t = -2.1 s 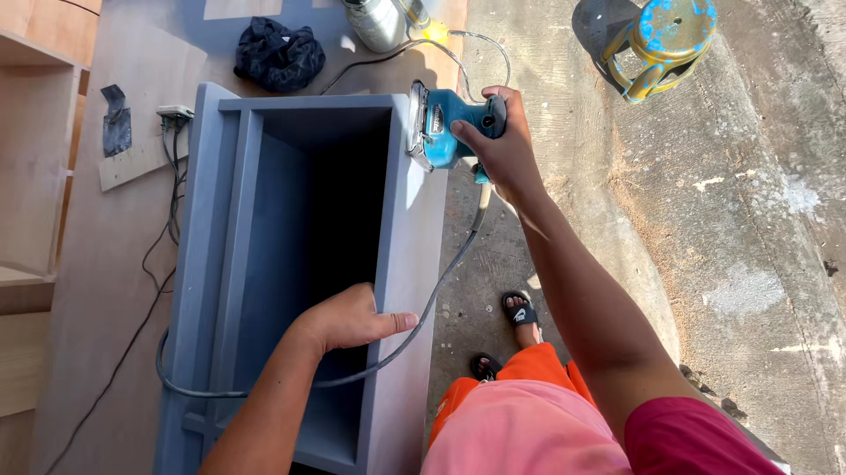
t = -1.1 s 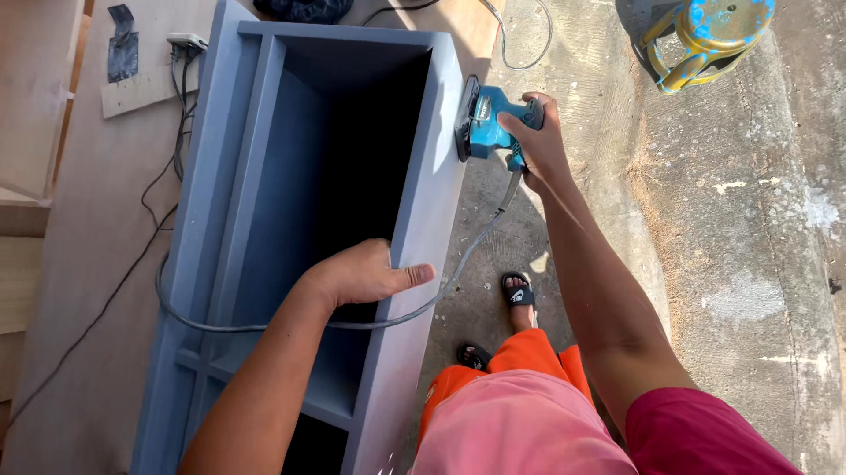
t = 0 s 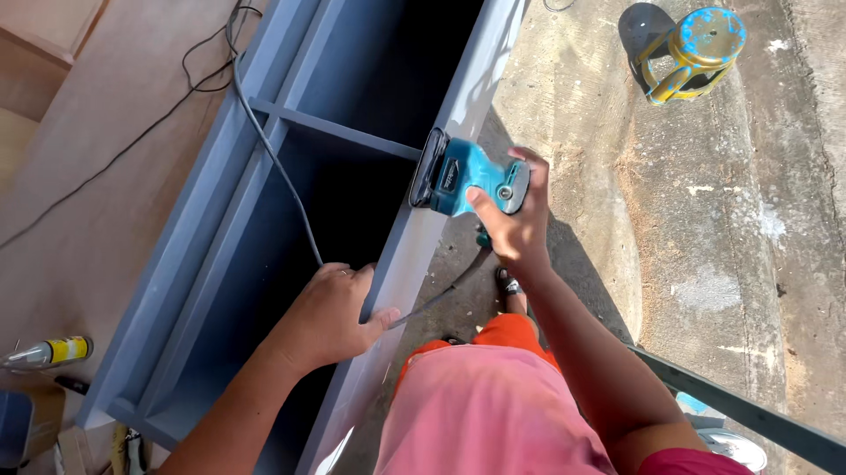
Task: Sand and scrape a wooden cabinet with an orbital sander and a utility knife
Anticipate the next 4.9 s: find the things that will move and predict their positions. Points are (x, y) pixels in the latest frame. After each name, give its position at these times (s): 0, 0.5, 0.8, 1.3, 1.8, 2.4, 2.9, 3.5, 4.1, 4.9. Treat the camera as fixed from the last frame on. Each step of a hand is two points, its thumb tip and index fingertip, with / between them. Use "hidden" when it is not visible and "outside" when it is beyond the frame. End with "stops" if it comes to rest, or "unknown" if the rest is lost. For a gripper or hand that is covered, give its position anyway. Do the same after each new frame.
teal orbital sander: (465, 178) (474, 158) (483, 172) (511, 100) (501, 124) (484, 177) (526, 56) outside (517, 110) (518, 194)
grey sander power cord: (325, 274) (320, 279) (317, 260) (377, 135) (399, 87) (450, 100) (450, 87) (441, 81) (460, 90) (487, 118)
left hand: (393, 314)/(372, 279) (393, 326)/(357, 302) (405, 281)/(362, 288) (418, 113)/(374, 88) (443, 86)/(394, 49) (482, 101)/(454, 80) (485, 115)/(458, 62) (482, 119)/(459, 59) (480, 110)/(467, 73) (503, 159)/(503, 101)
right hand: (475, 190)/(515, 154) (486, 169)/(514, 142) (491, 171)/(508, 163) (521, 93)/(539, 89) (510, 126)/(528, 113) (497, 174)/(510, 172) (537, 45)/(550, 48) outside (529, 101)/(539, 106) (532, 183)/(536, 194)

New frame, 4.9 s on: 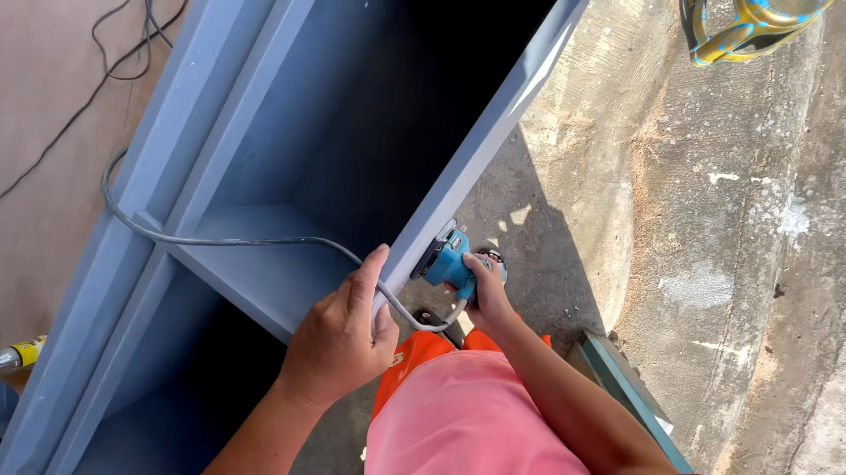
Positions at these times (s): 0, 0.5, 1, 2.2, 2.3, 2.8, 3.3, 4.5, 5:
teal orbital sander: (452, 261) (555, 118) (466, 238) (330, 446) (315, 458) (341, 426) (358, 399) (408, 338) (405, 347)
grey sander power cord: (362, 265) (369, 263) (353, 272) outside outside outside outside (245, 463) (245, 464)
left hand: (381, 315)/(381, 250) (378, 328)/(394, 258) (371, 311)/(371, 275) outside outside outside outside outside/(261, 433) outside/(263, 434)
right hand: (466, 254)/(475, 259) (576, 112)/(595, 110) (478, 235)/(497, 231) (337, 457)/(362, 435) outside/(349, 446) (345, 442)/(379, 406) (360, 421)/(407, 379) (409, 353)/(448, 320) (404, 360)/(439, 335)

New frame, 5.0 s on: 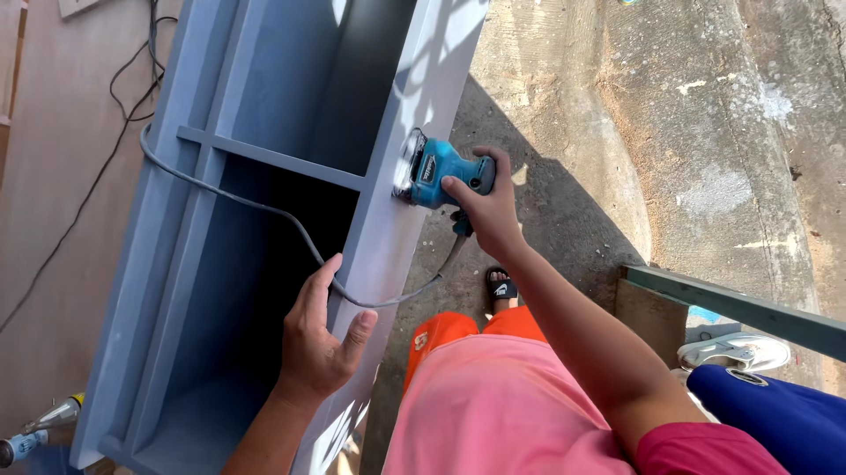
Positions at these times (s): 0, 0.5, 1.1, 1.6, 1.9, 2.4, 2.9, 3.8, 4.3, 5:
teal orbital sander: (444, 175) (436, 243) (421, 277) (373, 414) (350, 432) (341, 473) (350, 453) (410, 422) (418, 399) (419, 391)
grey sander power cord: (328, 274) (344, 264) (323, 288) outside outside outside outside outside outside outside
left hand: (367, 312)/(337, 258) (393, 312)/(350, 252) (332, 305)/(337, 278) outside/(265, 469) outside outside outside outside outside outside
right hand: (447, 180)/(472, 158) (445, 238)/(458, 234) (425, 281)/(446, 260) (381, 428)/(410, 392) (361, 451)/(391, 416) outside/(386, 449) (348, 470)/(382, 426) (416, 424)/(433, 402) (424, 396)/(439, 383) (427, 389)/(442, 379)

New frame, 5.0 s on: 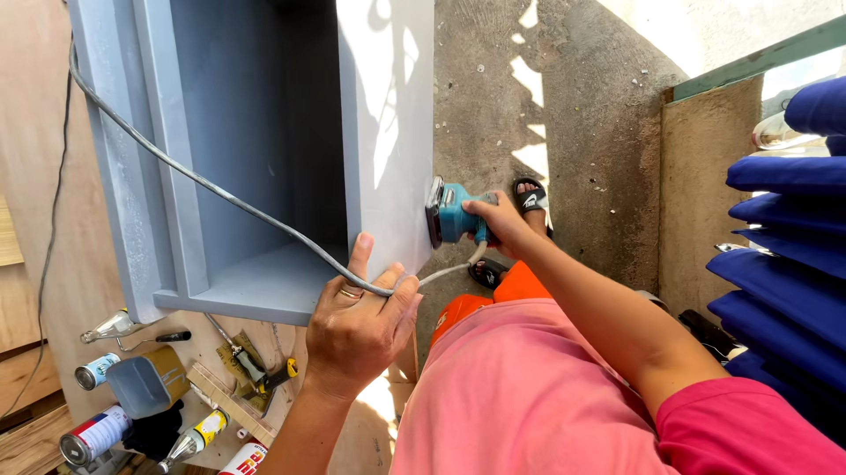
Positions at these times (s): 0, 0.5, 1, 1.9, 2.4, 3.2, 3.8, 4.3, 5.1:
teal orbital sander: (457, 214) (456, 223) (457, 203) (455, 219) (456, 240) (460, 168) (320, 410) (263, 374) (313, 345)
grey sander power cord: (360, 281) (362, 282) (358, 281) (358, 279) (357, 275) (361, 261) outside (297, 414) (364, 347)
left hand: (412, 291)/(413, 282) (411, 291)/(414, 281) (407, 290)/(414, 278) (416, 294)/(413, 286) (417, 296)/(410, 290) (404, 307)/(397, 289) outside (285, 416)/(285, 406) (280, 388)/(296, 391)
right hand: (465, 204)/(480, 199) (465, 213)/(480, 207) (465, 192)/(478, 187) (462, 220)/(476, 203) (463, 239)/(475, 224) (465, 170)/(496, 143) outside/(295, 439) (253, 409)/(213, 384) (316, 360)/(277, 353)

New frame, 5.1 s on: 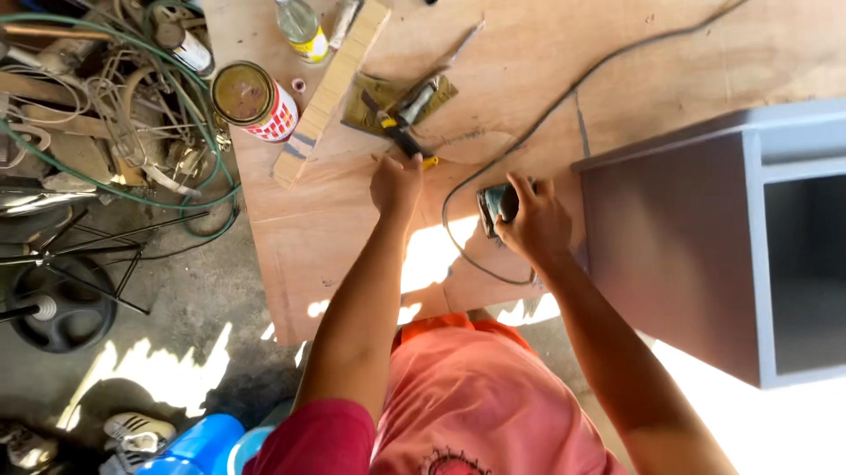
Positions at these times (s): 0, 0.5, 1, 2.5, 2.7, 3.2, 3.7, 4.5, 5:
teal orbital sander: (502, 207) (494, 205) (497, 208) (585, 270) stops
yellow and black utility knife: (403, 139) (401, 135) (412, 187) (591, 294) (596, 296) (582, 288) (585, 289) (581, 286) (594, 299)
left hand: (418, 156)/(402, 168) (432, 148)/(413, 158) (437, 205)/(435, 208) (639, 352)/(612, 317) (637, 342)/(613, 305) (608, 323)/(595, 300) (616, 326)/(606, 297) (617, 322)/(612, 299) (598, 313)/(578, 290)
right hand: (503, 222)/(511, 177) (494, 219)/(505, 174) (479, 225)/(510, 172) (594, 303)/(616, 305) (599, 305)/(619, 306) (587, 299)/(605, 298) (589, 295)/(604, 296) (583, 293)/(601, 293) (598, 305)/(614, 304)

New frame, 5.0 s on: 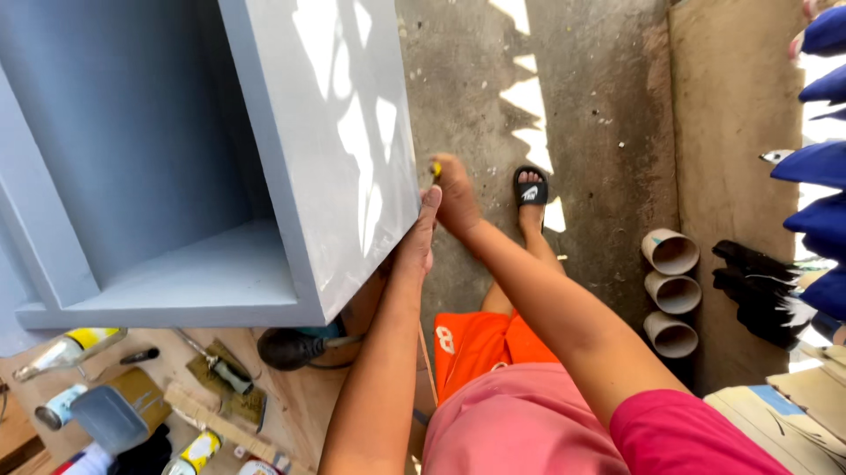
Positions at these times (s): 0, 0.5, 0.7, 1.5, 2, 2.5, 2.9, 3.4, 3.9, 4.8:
left hand: (436, 191)/(423, 191) (441, 187)/(421, 179) (439, 185)/(424, 177) (440, 179)/(415, 174) (433, 188)/(421, 193) (443, 181)/(415, 186) (444, 181)/(424, 187) (441, 182)/(422, 180) (439, 184)/(417, 180) (435, 179)/(421, 186)
right hand: (433, 182)/(429, 163) (422, 187)/(419, 169) (425, 191)/(419, 172) (418, 177)/(418, 163) (445, 195)/(443, 185) (428, 178)/(422, 164) (430, 192)/(432, 168) (421, 190)/(423, 170) (422, 180)/(420, 166) (442, 174)/(439, 162)

